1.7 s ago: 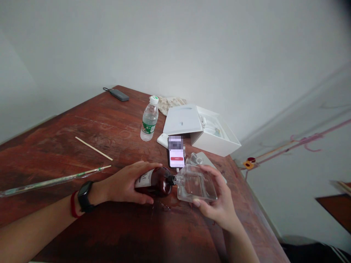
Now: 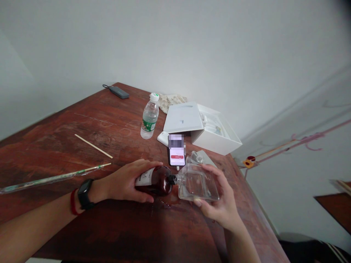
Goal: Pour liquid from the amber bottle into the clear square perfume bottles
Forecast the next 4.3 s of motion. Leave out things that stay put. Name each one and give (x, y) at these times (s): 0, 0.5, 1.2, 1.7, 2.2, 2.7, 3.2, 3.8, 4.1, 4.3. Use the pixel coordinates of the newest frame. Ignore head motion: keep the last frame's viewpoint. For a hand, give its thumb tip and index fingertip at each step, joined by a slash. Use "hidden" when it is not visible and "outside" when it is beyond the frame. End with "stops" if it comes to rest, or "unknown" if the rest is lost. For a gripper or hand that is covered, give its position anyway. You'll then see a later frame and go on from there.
amber bottle with white label: (155, 180) (155, 181) (155, 181) (155, 181) (155, 181) (155, 181) (154, 179) (151, 173) stops
clear square perfume bottle: (198, 183) (197, 183) (198, 183) (198, 183) (197, 183) (197, 183) (194, 179) (189, 170) (189, 167) (188, 166)
left hand: (153, 206)/(163, 165) (153, 205)/(163, 165) (153, 205)/(163, 165) (153, 205)/(163, 165) (153, 205)/(163, 165) (152, 205)/(163, 165) (152, 203)/(161, 164) (150, 197)/(157, 159) stops
right hand: (193, 197)/(200, 168) (194, 196)/(200, 168) (193, 197)/(200, 169) (193, 197)/(201, 168) (192, 197)/(201, 169) (192, 196)/(200, 168) (190, 192)/(196, 164) (186, 184)/(189, 155) (186, 181)/(188, 152) (185, 180)/(187, 150)

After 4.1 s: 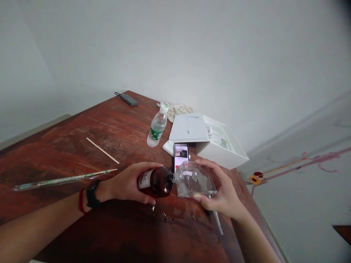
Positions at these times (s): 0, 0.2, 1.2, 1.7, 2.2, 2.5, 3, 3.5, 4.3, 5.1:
amber bottle with white label: (156, 181) (156, 180) (157, 185) (158, 188) (159, 190) (159, 189) (159, 189) stops
clear square perfume bottle: (195, 180) (194, 178) (198, 183) (200, 185) (201, 187) stops
left hand: (155, 208)/(163, 168) (155, 208)/(163, 167) (155, 212)/(163, 172) (157, 215)/(164, 174) (157, 217)/(165, 175) (156, 217)/(166, 175) (157, 216)/(166, 174) (157, 215)/(166, 172) (156, 213)/(162, 171) (155, 212)/(162, 171)
right hand: (192, 195)/(195, 165) (191, 193)/(195, 163) (194, 199)/(196, 167) (197, 201)/(199, 169) (197, 205)/(200, 172) (198, 206)/(198, 172) (197, 205)/(198, 171) (197, 202)/(197, 172) (199, 199)/(198, 174) (200, 199)/(197, 173)

